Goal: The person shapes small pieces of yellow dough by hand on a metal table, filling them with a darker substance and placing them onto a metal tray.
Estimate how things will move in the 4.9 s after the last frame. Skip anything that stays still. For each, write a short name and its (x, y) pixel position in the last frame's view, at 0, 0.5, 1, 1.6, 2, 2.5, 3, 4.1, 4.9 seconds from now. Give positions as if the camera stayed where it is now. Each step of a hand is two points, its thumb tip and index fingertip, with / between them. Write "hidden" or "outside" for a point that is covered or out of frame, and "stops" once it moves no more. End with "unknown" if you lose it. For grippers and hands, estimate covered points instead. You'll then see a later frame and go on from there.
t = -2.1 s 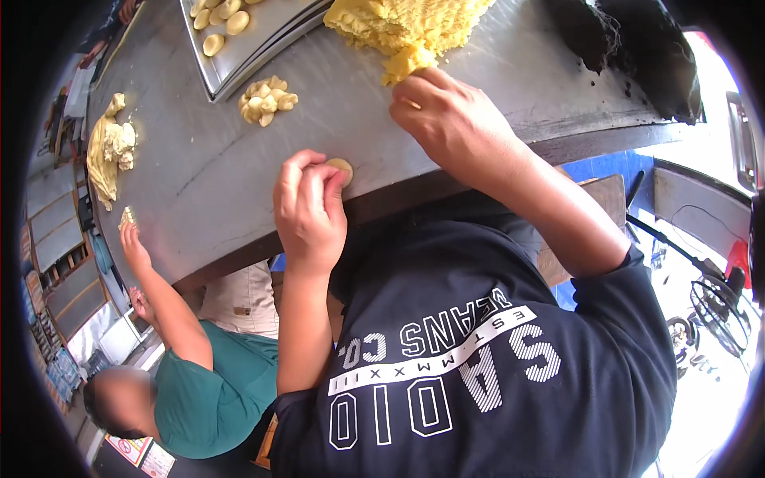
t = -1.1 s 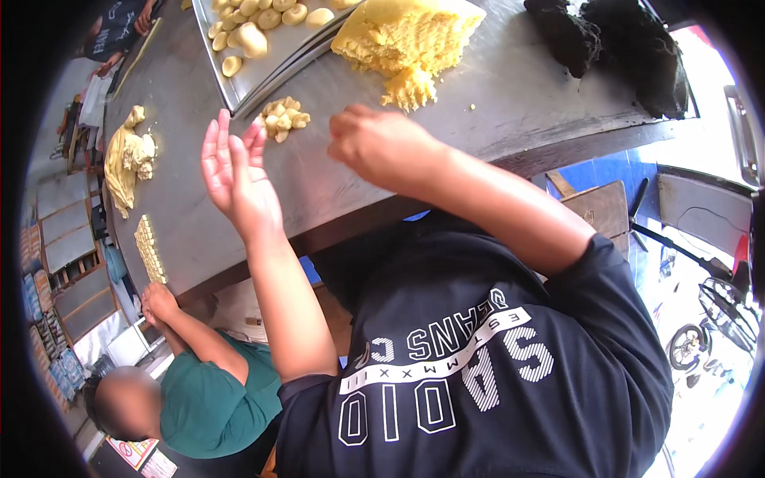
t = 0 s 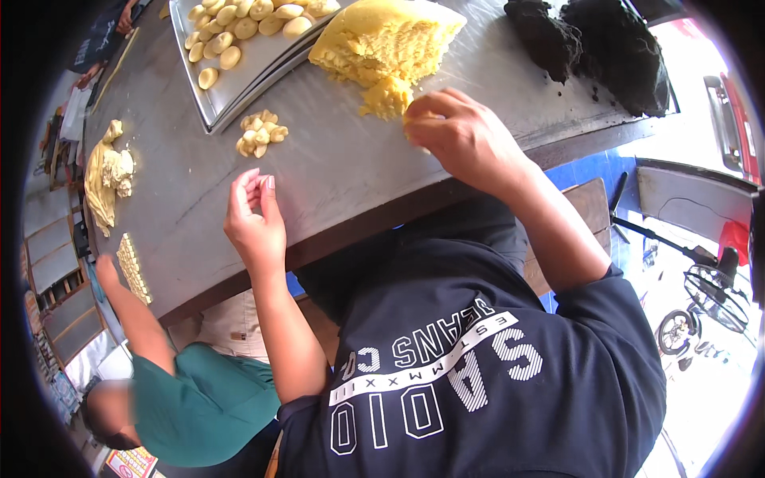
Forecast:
small pale dough piece: (265, 182) (317, 193) (318, 192) (320, 191) (321, 195) (323, 194) (346, 204) (322, 182) (356, 210)
small lump of yellow filling: (417, 129) (410, 128) (404, 134) (397, 142) (392, 147) (330, 192) (347, 205) (322, 180) hidden
left hand: (273, 180)/(262, 174) (330, 204)/(314, 183) (353, 107)/(337, 118) (289, 133)/(293, 132) (308, 191)/(304, 187) (337, 185)/(323, 166) (396, 225)/(354, 193) (351, 186)/(339, 172) (401, 228)/(361, 208)
right hand: (419, 142)/(411, 133) (419, 140)/(415, 116) (396, 139)/(402, 123) (397, 137)/(399, 122) (407, 163)/(394, 141) (358, 189)/(340, 178) (353, 196)/(333, 162) (407, 131)/(397, 127) (352, 201)/(339, 157)

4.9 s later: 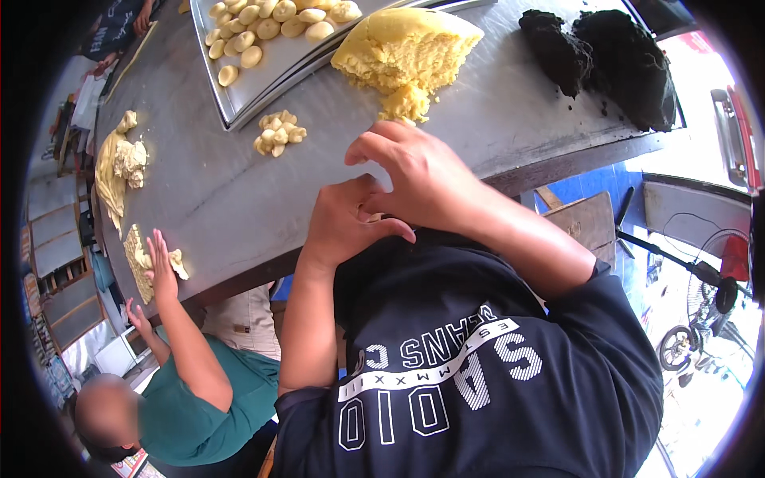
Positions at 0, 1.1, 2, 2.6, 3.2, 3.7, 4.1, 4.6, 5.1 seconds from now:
small pale dough piece: (372, 213) hidden (342, 184) (353, 201) (350, 197) (349, 198) hidden hidden hidden
small lump of yellow filling: hidden hidden (385, 142) (405, 133) (433, 128) (414, 125) (407, 104) (423, 128) (416, 124)
left hand: (415, 233)/(375, 211) (341, 183)/(334, 204) (337, 182)/(333, 149) (352, 201)/(342, 166) (347, 193)/(340, 191) (349, 195)/(340, 196) (343, 162)/(338, 159) (247, 137)/(233, 123) (261, 147)/(254, 142)
right hand: (368, 204)/(357, 160) (398, 129)/(401, 115) (399, 143)/(396, 137) (408, 151)/(397, 124) (432, 144)/(419, 118) (419, 147)/(404, 129) (416, 143)/(410, 137) (428, 158)/(417, 149) (426, 149)/(429, 136)

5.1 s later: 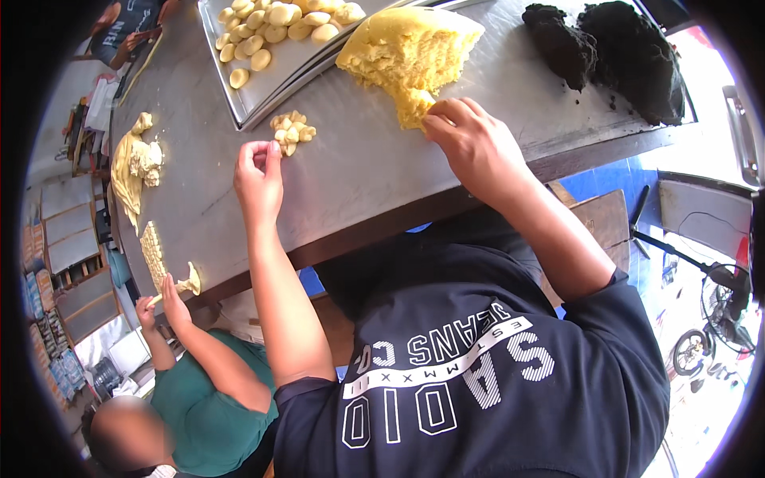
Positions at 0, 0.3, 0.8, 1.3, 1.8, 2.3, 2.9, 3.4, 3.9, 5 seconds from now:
small pale dough piece: (274, 147) (300, 184) (338, 189) (336, 190) (334, 191) (340, 189) (355, 192) (361, 193) (355, 196) hidden
small lump of yellow filling: (424, 122) (425, 124) (426, 127) (426, 130) (413, 152) (400, 175) (358, 192) (362, 193) (356, 195) hidden
left hand: (275, 145)/(269, 140) (298, 188)/(292, 173) (344, 198)/(329, 177) (380, 114)/(357, 131) (319, 128)/(316, 130) (328, 183)/(320, 170) (383, 185)/(361, 171) (381, 200)/(373, 189) (384, 199)/(366, 195) (342, 191)/(352, 207)
right hand: (434, 146)/(437, 134) (426, 150)/(431, 139) (430, 153)/(425, 138) (440, 145)/(437, 137) (426, 151)/(430, 136) (411, 184)/(404, 169) (379, 208)/(362, 199) (392, 169)/(381, 149) (402, 165)/(392, 139) (409, 155)/(402, 141)

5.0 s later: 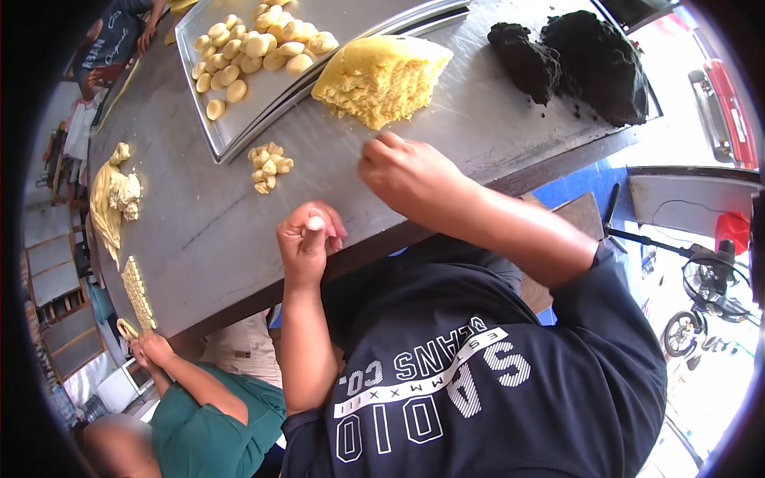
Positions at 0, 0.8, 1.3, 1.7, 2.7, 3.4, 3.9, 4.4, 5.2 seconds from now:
small pale dough piece: hidden hidden (331, 213) (338, 220) (332, 224) (333, 224) (333, 224) (321, 221) (229, 94)
small lump of yellow filling: hidden hidden hidden (379, 151) hidden (408, 165) (391, 169) (388, 153) (395, 150)
left hand: (321, 223)/(330, 238) (331, 219)/(333, 235) (335, 213)/(321, 183) (341, 227)/(326, 184) (330, 225)/(326, 221) (337, 185)/(328, 190) (326, 223)/(307, 203) (343, 224)/(308, 193) (229, 177)/(222, 161)
right hand: (381, 182)/(373, 169) (371, 174)/(358, 159) (387, 143)/(371, 135) (403, 165)/(388, 160) (381, 175)/(381, 168) (407, 171)/(399, 158) (406, 186)/(391, 178) (403, 170)/(391, 161) (409, 179)/(399, 171)

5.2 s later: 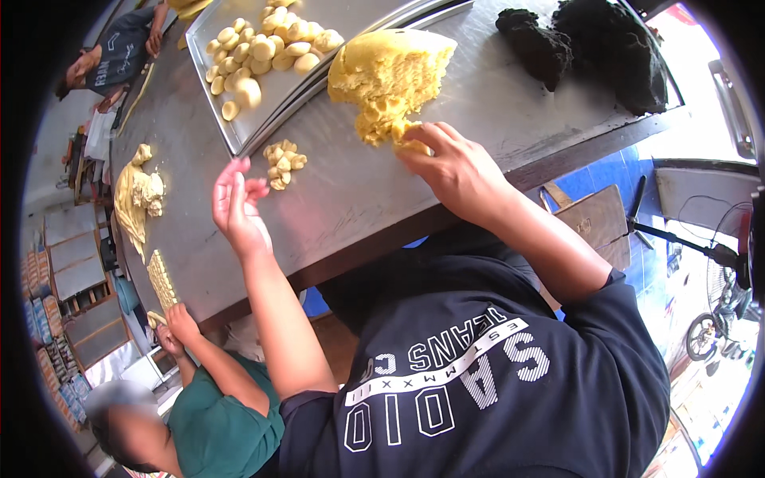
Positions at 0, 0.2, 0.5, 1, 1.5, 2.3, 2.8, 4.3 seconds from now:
small pale dough piece: hidden hidden hidden (321, 208) (327, 199) (336, 210) hidden (347, 212)
small lump of yellow filling: (411, 142) (413, 131) hidden hidden hidden (424, 136) (427, 152) (349, 211)
left hand: (250, 170)/(245, 155) (277, 148)/(269, 151) (250, 159)/(244, 153) (328, 209)/(305, 192) (336, 203)/(319, 188) (342, 222)/(335, 200) (368, 129)/(357, 145) (379, 205)/(353, 197)
right hand: (426, 171)/(415, 162) (421, 162)/(418, 155) (419, 166)/(414, 151) (411, 173)/(419, 162) (408, 154)/(418, 148) (427, 158)/(428, 141) (426, 157)/(431, 144) (375, 227)/(358, 218)

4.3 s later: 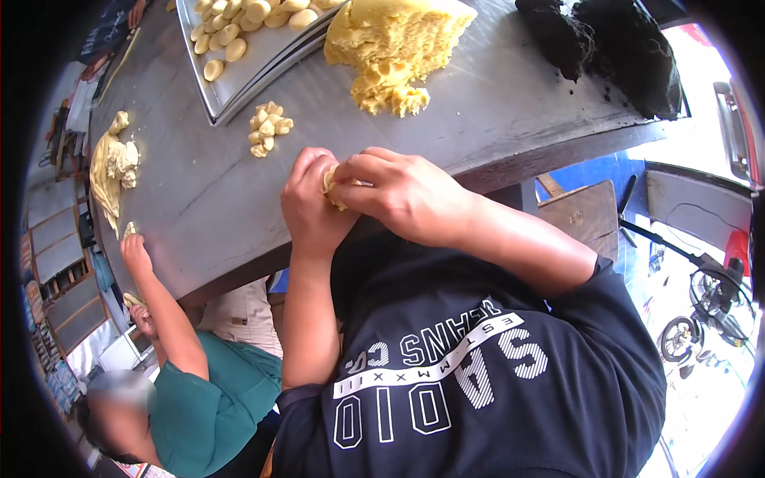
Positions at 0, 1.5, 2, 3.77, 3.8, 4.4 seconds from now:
small pale dough piece: (332, 186) (332, 186) (339, 204) (331, 172) (331, 174) (336, 188)
small lump of yellow filling: (335, 185) (334, 184) (341, 201) hidden hidden hidden
left hand: (367, 180)/(339, 170) (328, 181)/(346, 179) (391, 212)/(351, 197) (343, 174)/(318, 134) (340, 171)/(319, 132) (333, 190)/(325, 157)
right hand: (363, 205)/(345, 194) (413, 126)/(403, 120) (369, 191)/(365, 164) (420, 131)/(406, 109) (421, 129)/(411, 103) (388, 122)/(380, 116)

